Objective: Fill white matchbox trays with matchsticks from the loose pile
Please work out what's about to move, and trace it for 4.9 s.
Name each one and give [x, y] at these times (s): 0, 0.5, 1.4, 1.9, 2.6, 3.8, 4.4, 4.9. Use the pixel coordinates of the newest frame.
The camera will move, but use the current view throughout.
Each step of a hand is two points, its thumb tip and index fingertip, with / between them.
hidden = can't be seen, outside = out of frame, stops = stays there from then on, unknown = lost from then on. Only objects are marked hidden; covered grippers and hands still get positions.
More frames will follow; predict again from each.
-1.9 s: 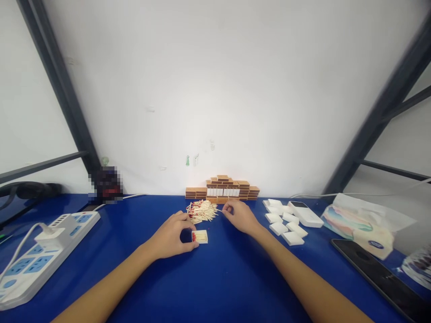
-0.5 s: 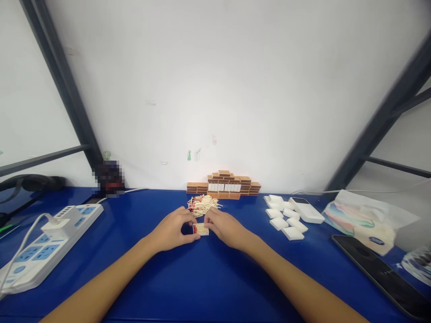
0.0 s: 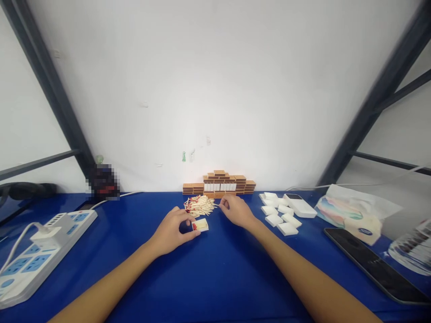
red-tipped matchstick: hidden [212, 205] [217, 205] [201, 225] [199, 229] [198, 227] hidden hidden
red-tipped matchstick: hidden hidden hidden hidden hidden hidden [206, 214] [200, 223]
right hand: [222, 205]/[222, 207] [215, 206]/[217, 206] [222, 203]/[223, 207] [206, 225]/[208, 229] [204, 226]/[204, 228] [206, 223]/[208, 225] [210, 213]/[212, 217] [209, 222]/[202, 223]

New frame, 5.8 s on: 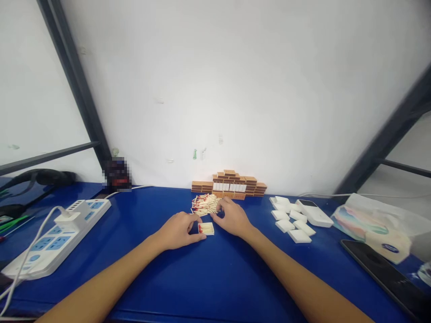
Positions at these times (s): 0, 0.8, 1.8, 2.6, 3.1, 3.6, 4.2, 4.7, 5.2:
red-tipped matchstick: hidden [208, 212] [205, 223] hidden hidden hidden hidden hidden hidden
red-tipped matchstick: hidden hidden hidden hidden hidden hidden [216, 208] [207, 218] [205, 225]
right hand: [215, 212]/[219, 211] [214, 213]/[215, 215] [210, 225]/[210, 228] [211, 209]/[214, 211] [212, 209]/[214, 211] [215, 206]/[216, 209] [218, 205]/[220, 209] [212, 217]/[215, 221] [210, 227]/[211, 230]

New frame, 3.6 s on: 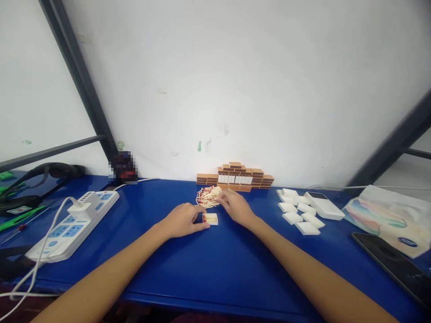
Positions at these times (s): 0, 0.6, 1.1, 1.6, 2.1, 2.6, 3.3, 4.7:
red-tipped matchstick: hidden [220, 200] [212, 210] [210, 217] [208, 217] hidden hidden hidden
red-tipped matchstick: hidden hidden hidden hidden hidden hidden [223, 197] [210, 214]
right hand: [220, 199]/[221, 201] [223, 197]/[225, 201] [217, 209]/[220, 213] [215, 219]/[216, 221] [217, 219]/[215, 223] [223, 206]/[221, 210] [227, 198]/[221, 192] [218, 217]/[216, 222]

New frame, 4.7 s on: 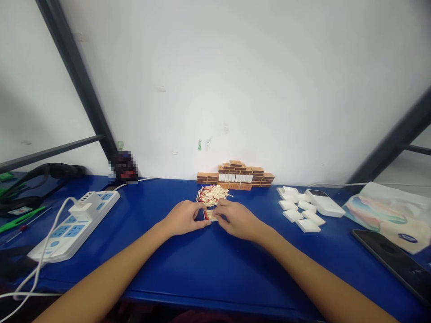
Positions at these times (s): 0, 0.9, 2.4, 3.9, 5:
orange matchbox sleeve: [269, 174] [269, 174] [268, 170] [205, 195] [204, 194]
left hand: [211, 223]/[207, 214] [210, 222]/[207, 213] [209, 221]/[207, 215] [203, 203]/[202, 193] [202, 202]/[201, 193]
right hand: [219, 216]/[217, 220] [226, 200]/[221, 192] [258, 167]/[265, 171] [215, 221]/[215, 211] [214, 215]/[209, 208]

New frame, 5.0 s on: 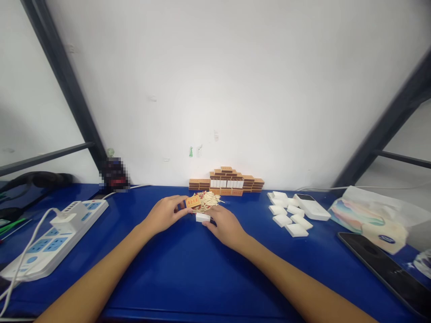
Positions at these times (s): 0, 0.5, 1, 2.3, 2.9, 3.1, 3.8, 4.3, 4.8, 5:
white matchbox tray: [203, 217] [199, 223] [199, 232] [199, 232] [199, 232] [199, 232] [198, 240] [197, 237] stops
red-tipped matchstick: hidden hidden hidden [201, 220] [204, 221] [204, 220] [199, 238] hidden hidden hidden
right hand: [205, 222]/[200, 215] [205, 228]/[199, 223] [206, 213]/[207, 217] [201, 221]/[206, 220] [203, 220]/[207, 222] [204, 220]/[208, 222] [202, 238]/[201, 237] [204, 246]/[204, 235] [203, 233]/[204, 236] [205, 231]/[206, 234]

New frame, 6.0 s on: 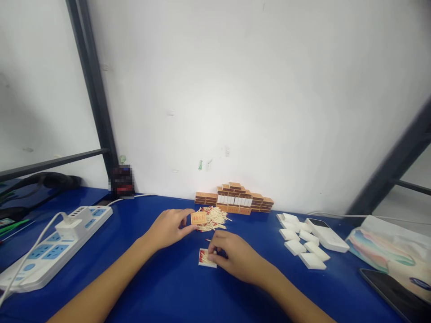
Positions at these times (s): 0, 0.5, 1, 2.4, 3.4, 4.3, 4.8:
white matchbox tray: [207, 258] [210, 262] [209, 254] [213, 246] [217, 227] [218, 224] [215, 219]
orange matchbox sleeve: [199, 218] [199, 219] [199, 218] [197, 221] [202, 225] [206, 222] [206, 220]
left hand: [197, 226]/[197, 215] [197, 226]/[197, 215] [196, 226]/[197, 215] [196, 227]/[198, 217] [200, 224]/[205, 218] [203, 220]/[208, 216] [203, 218]/[208, 211]
right hand: [213, 255]/[210, 258] [219, 253]/[209, 259] [217, 243]/[216, 245] [215, 255]/[217, 246] [218, 235]/[217, 222] [217, 228]/[220, 218] [218, 227]/[217, 207]

